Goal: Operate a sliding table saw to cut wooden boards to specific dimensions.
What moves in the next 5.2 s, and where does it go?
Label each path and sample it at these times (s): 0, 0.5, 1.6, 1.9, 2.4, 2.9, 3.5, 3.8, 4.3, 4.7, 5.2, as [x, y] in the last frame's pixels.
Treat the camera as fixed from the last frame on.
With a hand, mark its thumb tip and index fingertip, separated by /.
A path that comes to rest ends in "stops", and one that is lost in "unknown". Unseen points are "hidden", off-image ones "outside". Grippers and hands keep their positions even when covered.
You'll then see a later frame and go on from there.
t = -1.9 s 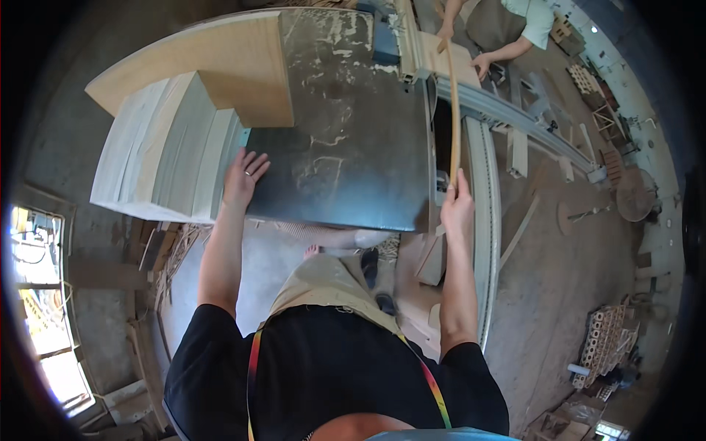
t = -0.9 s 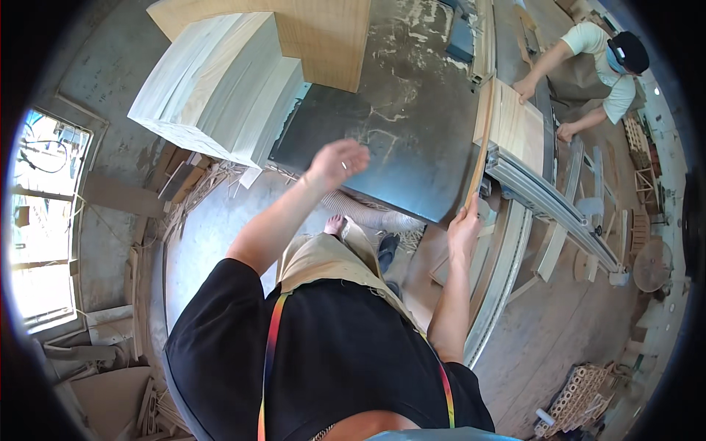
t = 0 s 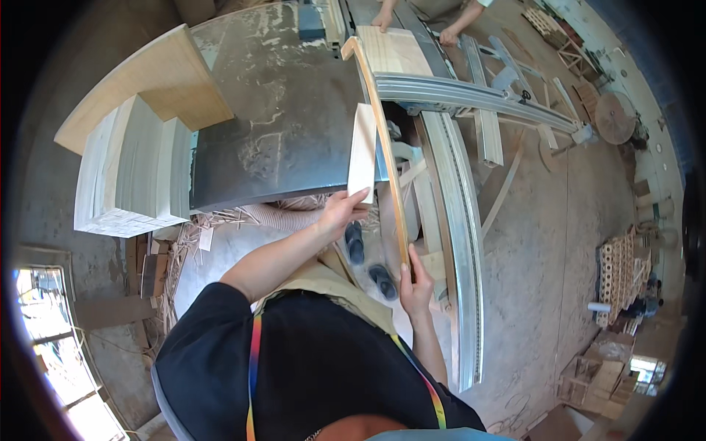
long hooked wooden push stick: [386, 149] [311, 141] [352, 86] [376, 58] [357, 54] [358, 76] [362, 121] [377, 132] [346, 107] [317, 139] [321, 152]
pale cut wooden strip: [362, 152] [215, 176] [158, 152] [163, 140] [163, 140] [163, 140] [163, 140] [163, 140] [163, 140] hidden hidden
pale cut wooden strip: hidden hidden hidden hidden hidden [348, 45] [361, 87] [361, 118] [276, 169] [170, 200] [158, 181]
left hand: [362, 190]/[365, 197] [194, 230]/[204, 228] [159, 189]/[170, 215] [183, 216]/[188, 232] [230, 217]/[232, 233] [275, 184]/[271, 198] [353, 138]/[364, 156] [367, 147]/[375, 161] [261, 215]/[268, 215] [169, 255]/[180, 249] [152, 243]/[171, 237]
right hand: [404, 267]/[411, 247] [336, 211]/[336, 194] [372, 187]/[376, 165] [386, 132]/[392, 111] [368, 69]/[369, 60] [370, 115]/[371, 99] [377, 216]/[382, 195] [392, 240]/[397, 223] [377, 199]/[378, 180] [355, 211]/[352, 194] [362, 231]/[361, 212]

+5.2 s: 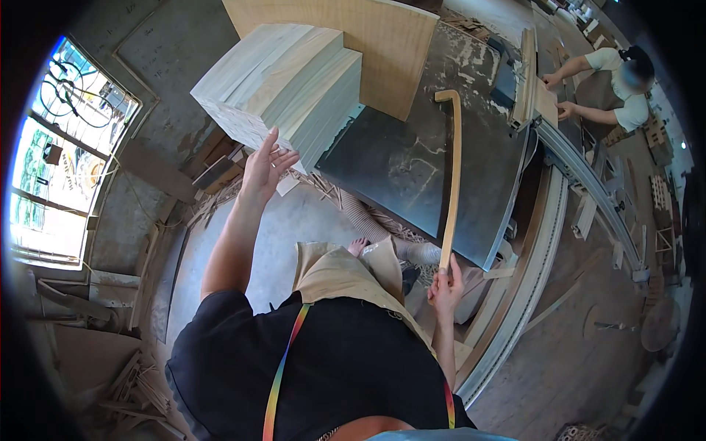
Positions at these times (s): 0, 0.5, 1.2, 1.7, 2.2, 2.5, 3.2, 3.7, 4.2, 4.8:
long hooked wooden push stick: [455, 182] [529, 172] [533, 133] [516, 158] [507, 182] [502, 212] [472, 169] [457, 178] [479, 177] [539, 165]
pale cut wooden strip: [318, 92] [319, 95] [331, 84] [331, 84] [331, 84] [331, 84] [331, 84] hidden hidden hidden
pale cut wooden strip: hidden hidden hidden [521, 129] [520, 151] [509, 187] [400, 132] [317, 91] [312, 84] [324, 79]
left hand: [268, 131]/[284, 145] [302, 139]/[295, 165] [331, 210]/[322, 221] [400, 203]/[386, 211] [482, 207]/[476, 223] [497, 213]/[496, 230] [359, 160]/[365, 163] [270, 124]/[283, 132] [271, 127]/[280, 151] [285, 148]/[287, 169]
right hand: [444, 272]/[452, 256] [494, 257]/[505, 244] [528, 173]/[533, 162] [505, 195]/[513, 184] [480, 255]/[495, 240] [470, 299]/[483, 287] [469, 249]/[474, 236] [449, 261]/[455, 247] [456, 273]/[467, 258] [524, 218]/[534, 207]

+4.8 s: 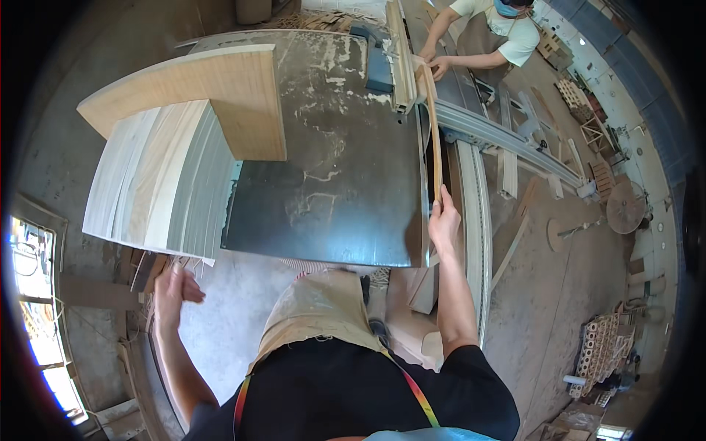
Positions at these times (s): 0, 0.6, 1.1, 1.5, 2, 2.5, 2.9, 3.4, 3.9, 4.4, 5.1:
long hooked wooden push stick: [436, 143] [423, 123] [422, 159] [421, 183] [423, 256] [429, 220] [355, 209] [347, 201] [345, 195] [351, 201] [350, 167]
pale cut wooden strip: hidden hidden [426, 121] [427, 143] [427, 227] [385, 246] [273, 247] [241, 222] [242, 204] stops
left hand: [179, 264]/[192, 280] [257, 280]/[255, 294] [283, 290]/[279, 301] [344, 270]/[337, 283] [413, 261]/[419, 273] [373, 283]/[371, 283] [267, 289]/[270, 286] [238, 264]/[244, 264] [232, 249]/[239, 251] [283, 280]/[287, 286] [289, 283]/[291, 291]
right hand: [439, 204]/[445, 188] [426, 162]/[429, 149] [420, 207]/[426, 190] [417, 249]/[425, 231] [410, 360]/[418, 346] [424, 326]/[428, 308] [390, 292]/[387, 274] [380, 281]/[376, 265] [379, 278]/[376, 261] [383, 278]/[381, 261] [367, 240]/[372, 221]

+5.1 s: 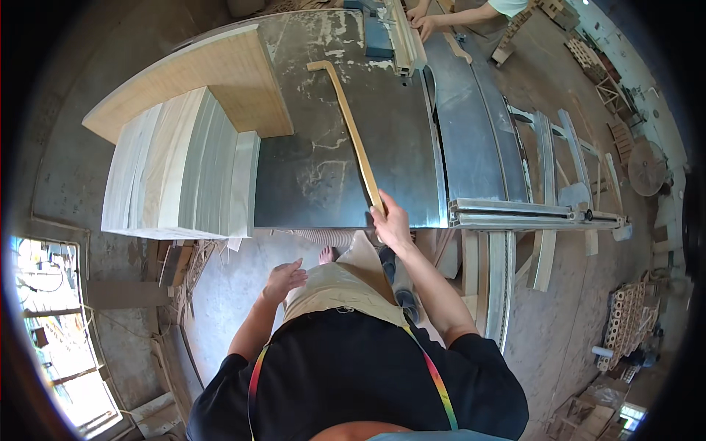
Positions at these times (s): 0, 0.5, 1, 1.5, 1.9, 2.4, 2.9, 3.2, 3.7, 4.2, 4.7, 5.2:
long hooked wooden push stick: [354, 138] [345, 115] [341, 112] [339, 111] [342, 110] [346, 108] [347, 117] [350, 127] stops
pale cut wooden strip: [416, 46] [416, 46] [416, 46] [416, 46] [416, 46] [416, 46] [416, 46] [416, 46] [429, 123] [406, 165] [383, 206] [206, 299]
left hand: [298, 260]/[301, 268] [295, 250]/[297, 255] [294, 247]/[295, 255] [298, 268]/[298, 277] [289, 267]/[289, 274] [262, 266]/[264, 273] [272, 261]/[273, 268] [285, 256]/[284, 263] [299, 256]/[300, 264] [381, 234]/[383, 239] [385, 254]/[383, 242] [237, 333]/[246, 328]
right hand: [375, 212]/[379, 193] [365, 194]/[365, 174] [358, 191]/[363, 173] [353, 192]/[355, 177] [357, 189]/[359, 175] [360, 185]/[361, 172] [363, 188]/[368, 176] [410, 174]/[417, 165] [428, 166]/[437, 143] [404, 224]/[417, 199] [410, 211]/[419, 199] [235, 271]/[237, 253]

